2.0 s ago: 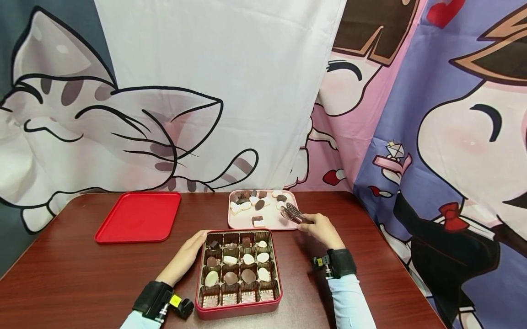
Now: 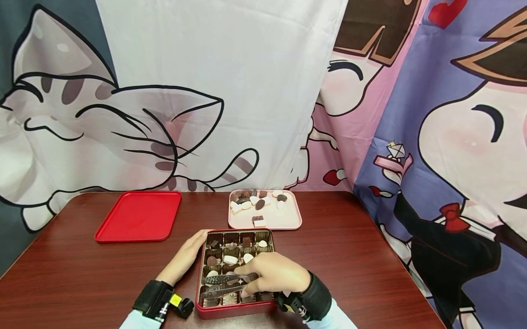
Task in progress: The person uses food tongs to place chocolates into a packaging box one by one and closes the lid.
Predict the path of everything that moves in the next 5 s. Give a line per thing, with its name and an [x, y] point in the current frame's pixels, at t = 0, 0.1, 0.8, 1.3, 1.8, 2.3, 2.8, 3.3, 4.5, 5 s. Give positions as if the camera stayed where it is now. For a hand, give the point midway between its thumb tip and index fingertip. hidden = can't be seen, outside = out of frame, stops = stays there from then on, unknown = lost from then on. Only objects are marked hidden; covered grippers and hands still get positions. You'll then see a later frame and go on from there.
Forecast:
metal food tongs: [231, 283] [231, 285] [234, 266] [264, 223] [271, 219] [273, 216] [271, 212] [271, 213] [273, 208] [262, 209]
dark oval chocolate: [260, 204] [260, 204] [260, 204] [260, 204] [260, 204] [260, 204] [260, 204] [262, 203] [262, 200] [250, 201]
right hand: [231, 285] [231, 286] [237, 267] [261, 227] [266, 224] [269, 223] [267, 214] [268, 214] [268, 212] [261, 214]

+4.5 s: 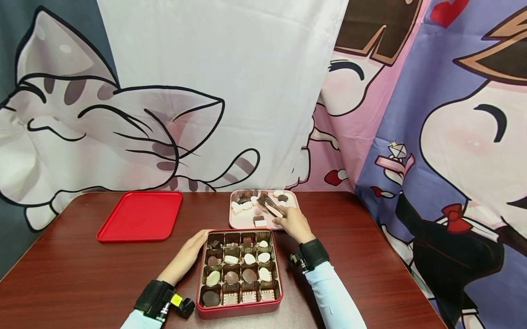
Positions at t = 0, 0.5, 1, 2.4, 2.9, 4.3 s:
metal food tongs: [273, 208] [263, 209] [256, 226] [253, 280] [257, 255] [276, 211]
dark oval chocolate: [263, 200] [250, 201] [239, 220] [231, 297] stops
right hand: [268, 212] [261, 214] [256, 232] [257, 282] [257, 259] [274, 221]

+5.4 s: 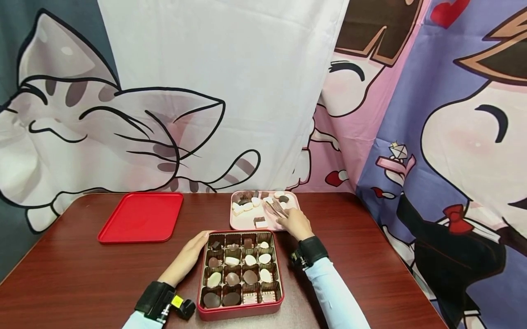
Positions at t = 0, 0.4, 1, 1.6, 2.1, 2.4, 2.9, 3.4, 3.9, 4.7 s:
metal food tongs: [278, 211] [277, 210] [279, 218] [281, 239] [283, 262] [278, 274] [276, 284] [280, 269] [278, 229] [268, 206]
white square chocolate: [268, 201] [266, 200] [264, 208] [257, 234] [256, 265] [253, 279] [251, 296] stops
right hand: [273, 217] [272, 217] [276, 228] [280, 248] [284, 265] [281, 277] [280, 285] [280, 273] [277, 234] [267, 211]

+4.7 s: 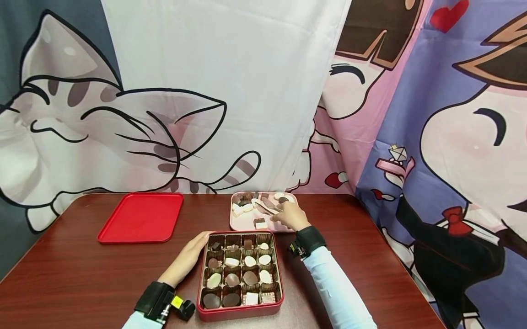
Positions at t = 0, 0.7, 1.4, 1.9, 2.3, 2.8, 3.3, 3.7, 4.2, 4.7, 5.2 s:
metal food tongs: [268, 207] [267, 209] [269, 210] [273, 212] [276, 222] [282, 234] [291, 258] [295, 278] [295, 279] [297, 269] [301, 216]
white rounded chocolate: [255, 202] [255, 202] [259, 202] [259, 203] [260, 211] [262, 226] [265, 257] [268, 280] [269, 295] stops
right hand: [267, 212] [264, 214] [267, 215] [269, 219] [274, 229] [280, 243] [292, 264] [296, 281] [297, 282] [296, 272] [299, 224]

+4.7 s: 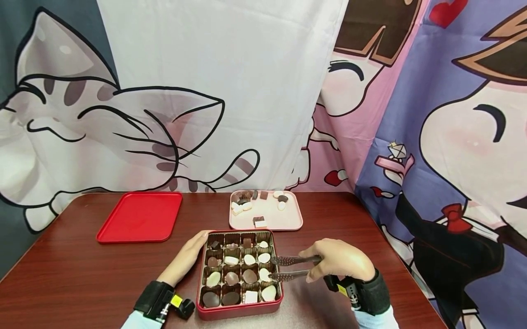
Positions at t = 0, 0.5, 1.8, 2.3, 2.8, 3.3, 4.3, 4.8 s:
metal food tongs: [296, 268] [299, 214] [298, 219] [300, 220] [306, 225] stops
red square tin lid: [141, 217] [141, 217] [141, 217] [141, 217] [141, 217] [141, 217] [141, 222] [162, 196]
left hand: [206, 231] [204, 231] [205, 232] [206, 232] [190, 223] [164, 236] [156, 238] [149, 221]
right hand: [295, 270] [298, 222] [296, 228] [299, 220] [280, 220] [257, 235] stops

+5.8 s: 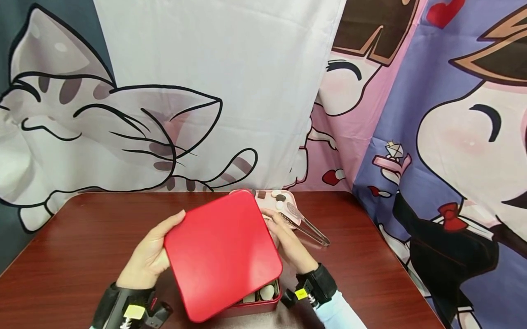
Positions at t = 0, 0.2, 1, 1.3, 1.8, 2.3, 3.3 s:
red square tin lid: [213, 245] [225, 256] [237, 252] [237, 259] [237, 265] stops
right hand: [253, 217] [248, 221] [262, 230] [261, 238] [261, 246] stops

